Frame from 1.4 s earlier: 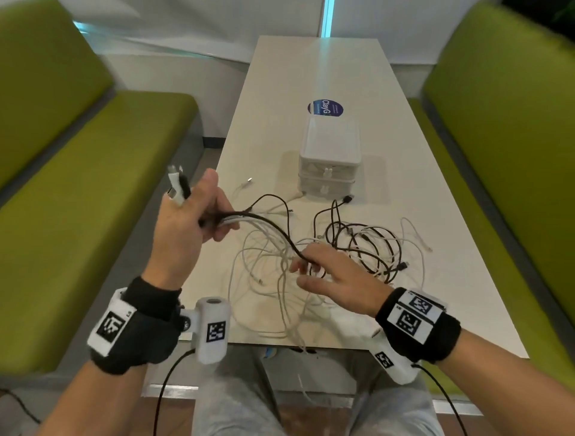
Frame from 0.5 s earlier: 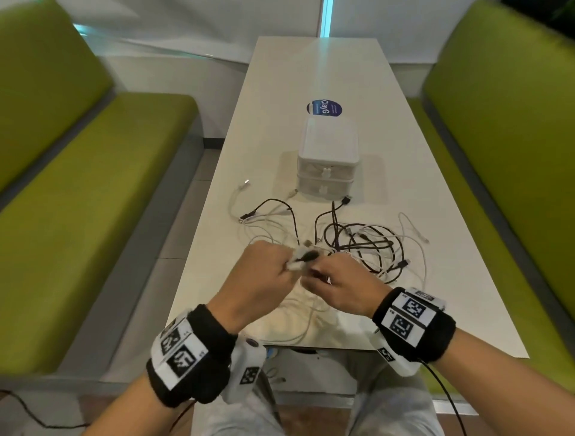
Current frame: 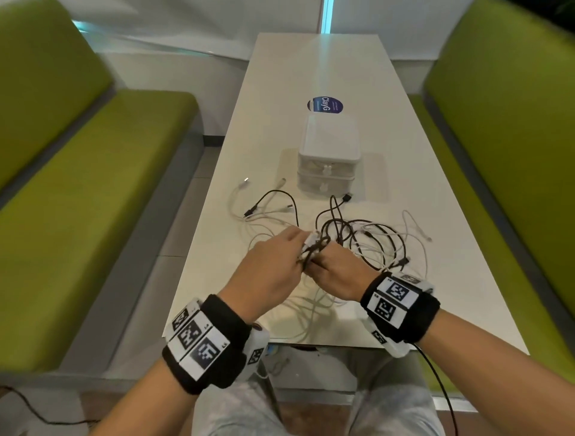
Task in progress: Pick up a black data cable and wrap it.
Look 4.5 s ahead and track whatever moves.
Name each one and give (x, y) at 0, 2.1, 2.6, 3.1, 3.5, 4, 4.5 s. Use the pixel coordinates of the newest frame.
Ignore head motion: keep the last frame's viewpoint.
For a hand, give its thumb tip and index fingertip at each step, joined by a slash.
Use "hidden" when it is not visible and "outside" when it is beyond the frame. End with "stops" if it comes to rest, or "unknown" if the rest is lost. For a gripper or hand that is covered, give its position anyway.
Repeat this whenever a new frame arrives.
bunch of black and white data cables: (312, 246) (305, 221) (331, 249) (336, 253) (340, 210) (330, 222) (334, 222)
tangled pile of thin cables: (364, 241) (352, 245) (359, 240) (363, 239) (363, 253) (353, 248) (357, 247)
left hand: (300, 252)/(320, 236) (300, 217)/(311, 207) (352, 250)/(324, 244) (342, 250)/(324, 258) (356, 217)/(332, 227) (340, 229)/(330, 217) (350, 221)/(328, 229)
right hand: (298, 259)/(301, 276) (318, 238)/(332, 251) (316, 258)/(314, 251) (315, 258)/(313, 262) (323, 253)/(322, 256) (319, 242)/(318, 239) (323, 241)/(321, 235)

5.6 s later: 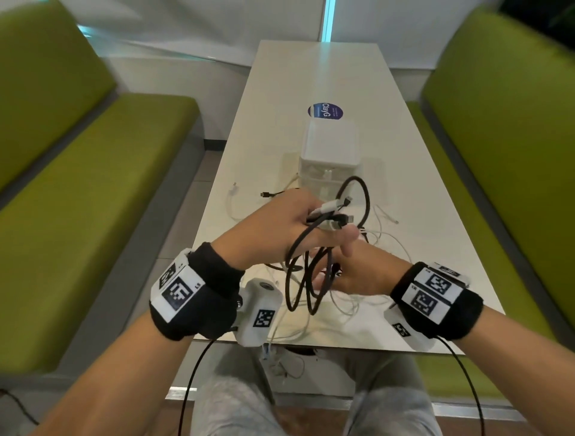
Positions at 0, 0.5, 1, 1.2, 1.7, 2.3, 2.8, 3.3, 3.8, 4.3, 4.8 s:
bunch of black and white data cables: (319, 236) (313, 266) (307, 263) (302, 255) (287, 258) (290, 249) (283, 242) (273, 237) (276, 243) (296, 236) (281, 237)
left hand: (362, 227)/(350, 249) (367, 276)/(355, 283) (373, 246)/(345, 259) (360, 239)/(338, 256) (338, 243)/(342, 264) (336, 203)/(344, 252) (330, 182)/(307, 240) (307, 168)/(292, 221) (322, 187)/(303, 229) (323, 184)/(296, 222) (285, 175)/(318, 200)

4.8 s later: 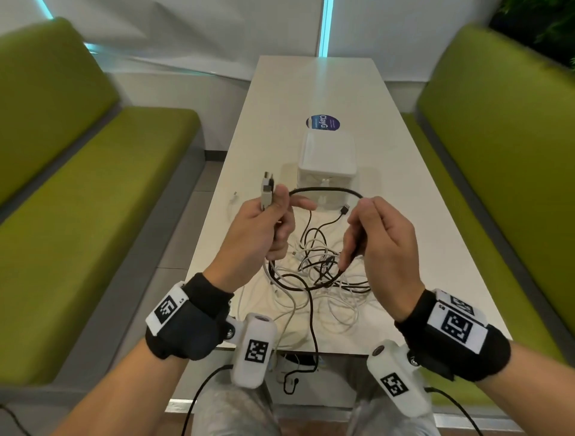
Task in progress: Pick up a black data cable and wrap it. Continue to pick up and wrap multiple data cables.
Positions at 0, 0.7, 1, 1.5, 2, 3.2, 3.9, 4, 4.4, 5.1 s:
bunch of black and white data cables: (280, 243) (270, 238) (272, 248) (273, 232) (273, 230) (252, 222) (264, 209) (273, 205) (298, 197) (265, 191)
tangled pile of thin cables: (325, 268) (325, 268) (325, 268) (325, 268) (325, 268) (332, 264) (310, 271) (321, 267) (333, 261) (340, 261)
left hand: (284, 183)/(315, 207) (261, 182)/(293, 195) (278, 179)/(298, 219) (286, 171)/(295, 225) (293, 166)/(298, 225) (266, 143)/(275, 210) (298, 182)/(309, 228) (307, 193)/(319, 206) (317, 184)/(321, 209) (275, 153)/(287, 194)
right hand: (365, 204)/(351, 228) (356, 213)/(339, 215) (338, 265)/(321, 281) (345, 380)/(324, 400) (286, 318)/(294, 313) (304, 290)/(305, 296) (306, 231)/(308, 243) (313, 203)/(318, 218) (313, 209)/(318, 199) (303, 290)/(307, 281)

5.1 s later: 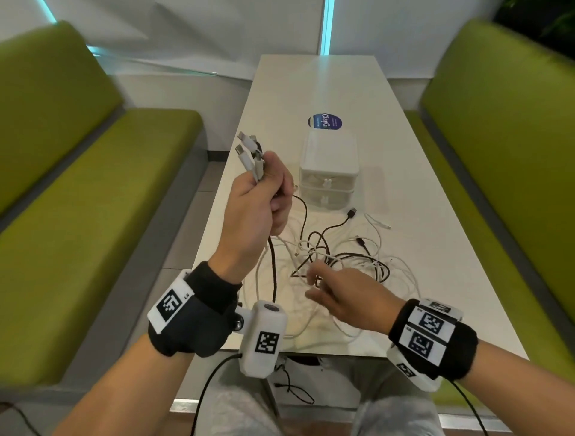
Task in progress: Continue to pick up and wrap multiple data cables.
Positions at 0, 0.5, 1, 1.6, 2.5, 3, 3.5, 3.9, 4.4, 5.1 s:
bunch of black and white data cables: (265, 193) (271, 194) (269, 205) (308, 224) (333, 227) (331, 225) (328, 233) (327, 237) (323, 214) (345, 244)
tangled pile of thin cables: (341, 263) (330, 260) (327, 248) (368, 209) stops
left hand: (275, 154)/(287, 196) (294, 172)/(310, 229) (291, 191)/(301, 241) (329, 211)/(333, 239) (339, 235)/(337, 245) (336, 229)/(341, 236) (327, 230)/(335, 221) (335, 228)/(336, 247) (347, 187)/(363, 214) (332, 245)/(338, 214)
right hand: (305, 291)/(309, 282) (346, 224)/(348, 204) (323, 270)/(325, 244) (332, 257)/(321, 240) (326, 243)/(327, 258) (325, 241)/(334, 266) (325, 245)/(341, 268) (328, 256)/(342, 272) (337, 241)/(349, 257) (330, 255)/(335, 258)

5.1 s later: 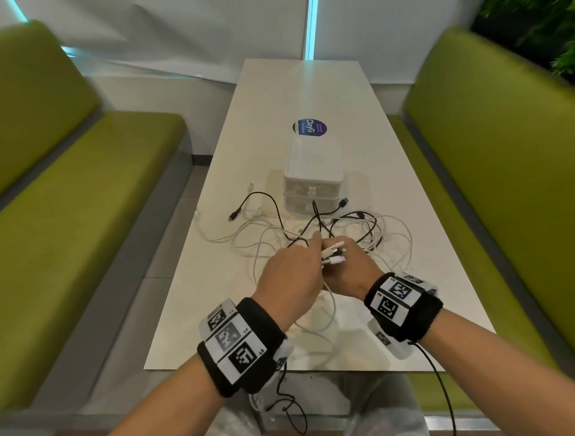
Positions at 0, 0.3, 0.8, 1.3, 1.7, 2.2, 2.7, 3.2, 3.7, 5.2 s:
bunch of black and white data cables: (330, 256) (331, 257) (303, 231) (312, 234) (311, 252) (286, 203) (304, 270) (312, 265) (295, 242) (201, 233)
tangled pile of thin cables: (352, 229) (352, 229) (352, 229) (349, 238) (349, 241) (325, 252) (339, 254) stops
left hand: (316, 258)/(322, 226) (306, 265)/(323, 216) (297, 225)/(308, 185) (315, 237)/(320, 221) (304, 248)/(302, 244) (298, 199)/(316, 209) (327, 275)/(310, 303) (326, 267)/(332, 288) (312, 239)/(324, 274) (216, 226)/(218, 255)
right hand: (315, 268)/(319, 271) (310, 269)/(308, 264) (303, 251)/(321, 261) (310, 245)/(325, 259) (313, 259)/(330, 267) (331, 238)/(344, 255) (334, 374)/(316, 345) (313, 292)/(313, 296) (324, 263)/(327, 276) (199, 145)/(228, 184)

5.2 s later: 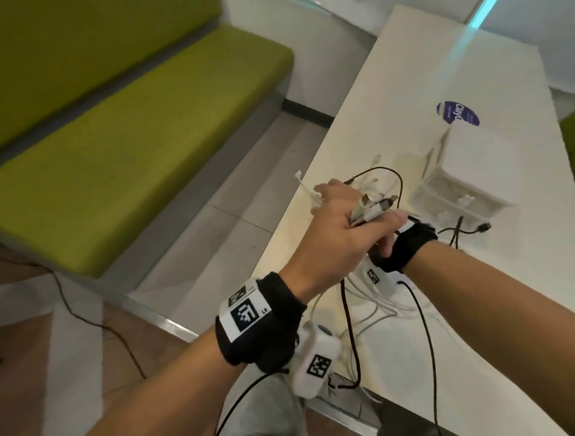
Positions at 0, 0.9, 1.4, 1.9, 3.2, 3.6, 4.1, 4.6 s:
bunch of black and white data cables: (368, 214) (454, 235) (476, 231) (497, 273) (463, 231) (444, 206) (494, 284) (456, 206)
left hand: (392, 214)/(383, 251) (511, 230)/(519, 244) (568, 245)/(566, 302) (522, 274)/(516, 282) (496, 228)/(495, 236) (480, 213)/(505, 203) (501, 293)/(522, 274) (532, 213)/(557, 233)
right hand: (525, 108)/(436, 166) (487, 267)/(481, 258) (479, 295)/(511, 327) (519, 269)/(494, 290) (476, 279)/(474, 311) (481, 265)/(473, 291) (472, 287)/(458, 295) (464, 293)/(474, 323)

